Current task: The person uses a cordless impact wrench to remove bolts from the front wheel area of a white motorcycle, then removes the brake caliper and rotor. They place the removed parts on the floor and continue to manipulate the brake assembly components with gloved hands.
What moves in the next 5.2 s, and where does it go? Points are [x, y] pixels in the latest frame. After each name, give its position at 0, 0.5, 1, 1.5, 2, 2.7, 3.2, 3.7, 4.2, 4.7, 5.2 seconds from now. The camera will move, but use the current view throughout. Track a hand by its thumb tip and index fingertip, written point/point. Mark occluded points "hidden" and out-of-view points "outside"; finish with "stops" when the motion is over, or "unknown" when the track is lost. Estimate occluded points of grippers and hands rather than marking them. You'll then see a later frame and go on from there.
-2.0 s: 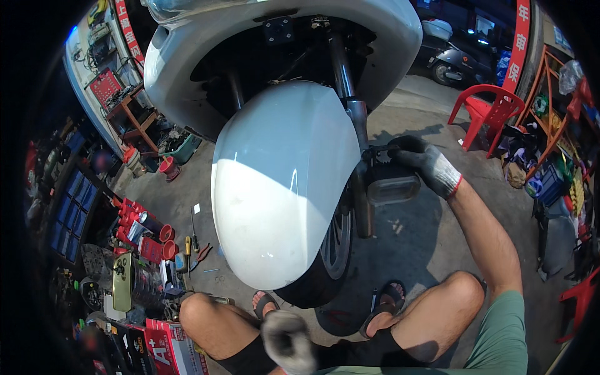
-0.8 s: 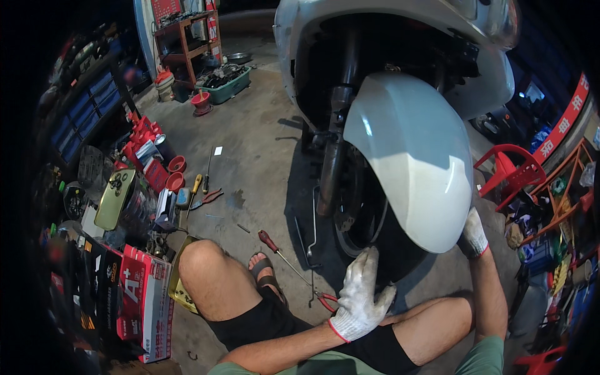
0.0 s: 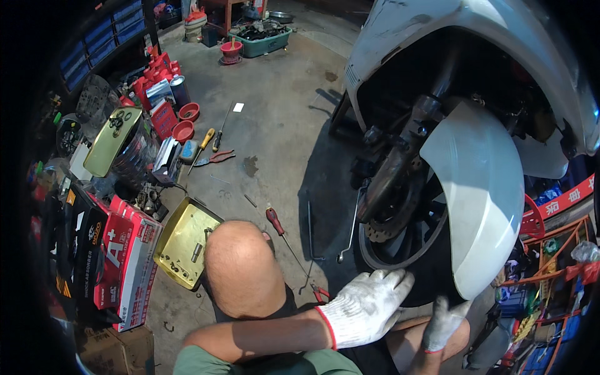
rectangular LED spotlight with metal bracket: [362, 174] [362, 174] [360, 178] [359, 177] [353, 173] [358, 166] [353, 147] [377, 141] [371, 147] [383, 161] [400, 181]
left hand: [397, 311]/[407, 277] [339, 126]/[334, 124] [365, 178]/[370, 165] [362, 186]/[367, 170] [363, 171]/[366, 160] [367, 155]/[369, 153] [363, 115]/[368, 132] [364, 95]/[383, 121] [353, 115]/[381, 119] [364, 117]/[398, 131] [390, 138]/[403, 154]
right hand: [443, 294]/[465, 278] [451, 287]/[454, 282] [456, 313]/[468, 310] [476, 332]/[482, 313] [471, 318]/[484, 300] [467, 310]/[481, 295] [465, 291]/[474, 280] [453, 284]/[464, 272] [444, 273]/[457, 262] [448, 278]/[465, 269] [471, 282]/[477, 268]

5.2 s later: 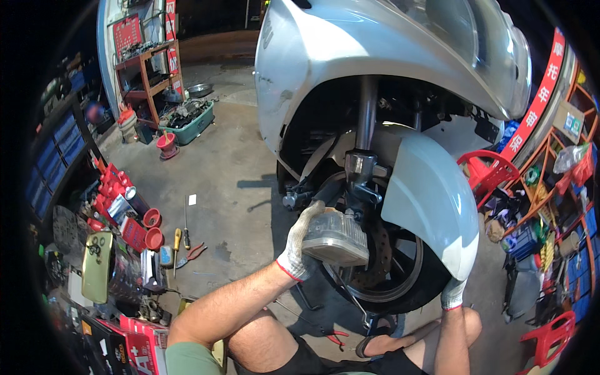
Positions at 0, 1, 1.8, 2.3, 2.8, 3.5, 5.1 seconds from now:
rectangular LED spotlight with metal bracket: [336, 238] [334, 241] [348, 240] [350, 239] [333, 232] [329, 241] [339, 247]
left hand: [314, 202]/[332, 210] [312, 204]/[332, 213] [331, 203]/[344, 196] [334, 202]/[350, 204] [307, 201]/[329, 202] [306, 201]/[324, 191] [308, 204]/[326, 193]
right hand: [459, 268]/[460, 251] [499, 221]/[498, 202] [375, 114]/[377, 115] [389, 132]/[385, 125] [387, 270]/[393, 244] [365, 242]/[341, 234] [351, 257]/[322, 249]

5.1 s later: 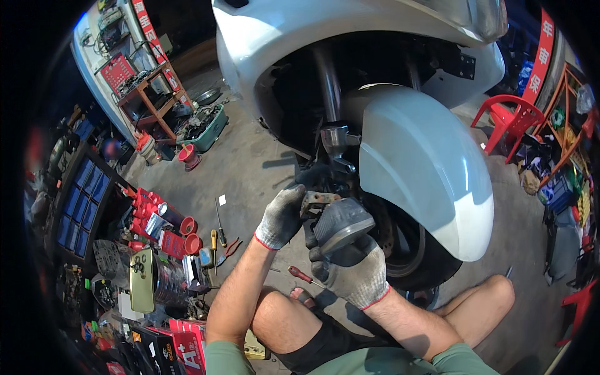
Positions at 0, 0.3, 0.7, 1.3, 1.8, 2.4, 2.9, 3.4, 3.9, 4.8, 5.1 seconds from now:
rectangular LED spotlight with metal bracket: [341, 225] [345, 219] [344, 221] [359, 226] [395, 223] [374, 231] [355, 230] [352, 228] [346, 227] [356, 233] [354, 232]
left hand: [300, 187]/[324, 171] [315, 193]/[328, 179] [322, 191]/[331, 176] [321, 172]/[321, 158] [329, 173]/[335, 165] [329, 176]/[333, 166] [327, 177]/[327, 162] [326, 180]/[331, 165] [320, 187]/[330, 172] [324, 199]/[331, 179] [325, 197]/[334, 181]
right hand: [353, 234]/[323, 229] [361, 227]/[332, 224] [366, 226]/[351, 220] [381, 216]/[367, 214] [421, 201]/[409, 189] [402, 215]/[385, 204] [379, 212]/[356, 214] [380, 207]/[358, 211] [375, 206]/[359, 206] [385, 209]/[361, 212] [388, 210]/[360, 213]

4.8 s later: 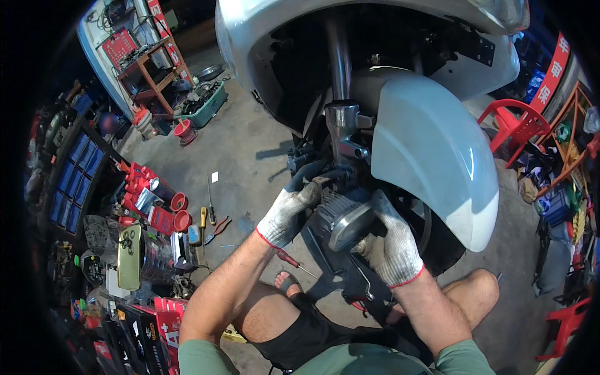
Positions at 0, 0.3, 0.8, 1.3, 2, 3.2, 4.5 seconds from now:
rectangular LED spotlight with metal bracket: [345, 220] [343, 220] [348, 219] [350, 215] [348, 219] [366, 227] [341, 220]
left hand: [313, 181]/[323, 162] [315, 179]/[326, 164] [319, 179]/[329, 160] [316, 179]/[329, 172] [331, 182]/[333, 155] [343, 131]/[350, 134] [333, 147]/[332, 132]
right hand: [378, 198]/[352, 199] [380, 199]/[351, 200] [381, 202]/[355, 200] [367, 231]/[365, 217] [350, 229]/[360, 198] [361, 243]/[371, 210] [348, 240]/[352, 198]

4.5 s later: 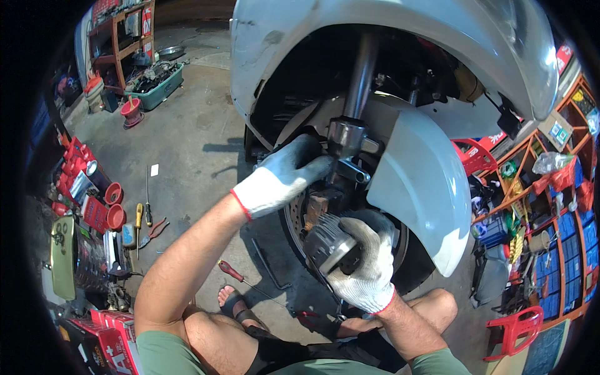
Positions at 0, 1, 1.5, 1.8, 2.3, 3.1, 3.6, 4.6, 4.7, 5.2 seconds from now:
rectangular LED spotlight with metal bracket: [329, 244] [349, 226] [368, 221] [364, 230] [338, 242] [326, 237] [325, 240] [330, 241] [331, 242] [338, 241]
left hand: [329, 164]/[320, 146] [204, 195]/[206, 187] [166, 301]/[160, 296] [161, 295]/[160, 294] [166, 241]/[168, 237] [295, 196]/[305, 188] [307, 194]/[311, 187] [314, 201]/[318, 181] [317, 200]/[321, 181] [274, 188]/[278, 172]
right hand: [332, 263]/[346, 222] [350, 247]/[364, 209] [361, 241]/[385, 199] [357, 257]/[385, 210] [348, 259]/[354, 218] [341, 256]/[346, 217] [337, 258]/[344, 219] [345, 260]/[345, 221] [344, 260]/[347, 220] [348, 261]/[353, 217]

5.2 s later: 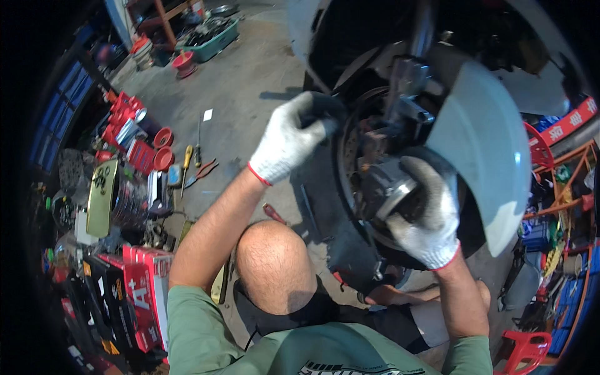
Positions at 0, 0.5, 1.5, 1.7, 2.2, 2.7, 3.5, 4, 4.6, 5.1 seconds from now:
rectangular LED spotlight with metal bracket: [389, 187] [409, 197] [384, 186] [387, 189] [390, 188] [386, 194] stops
small metal bolt: hidden [247, 209] [251, 155] hidden hidden hidden hidden hidden hidden hidden
left hand: [326, 123]/[332, 108] [246, 207]/[246, 205] [260, 161]/[257, 158] [315, 136]/[311, 126] [357, 145]/[357, 141] [363, 143]/[368, 143] [370, 148]/[367, 142] [361, 151]/[361, 145] [359, 151]/[361, 144] [365, 149]/[365, 142]
right hand: [396, 213]/[409, 162] [395, 220]/[427, 166] [387, 210]/[397, 162] [391, 209]/[405, 164] [389, 212]/[420, 164] [392, 216]/[421, 170] [397, 218]/[417, 169] stops

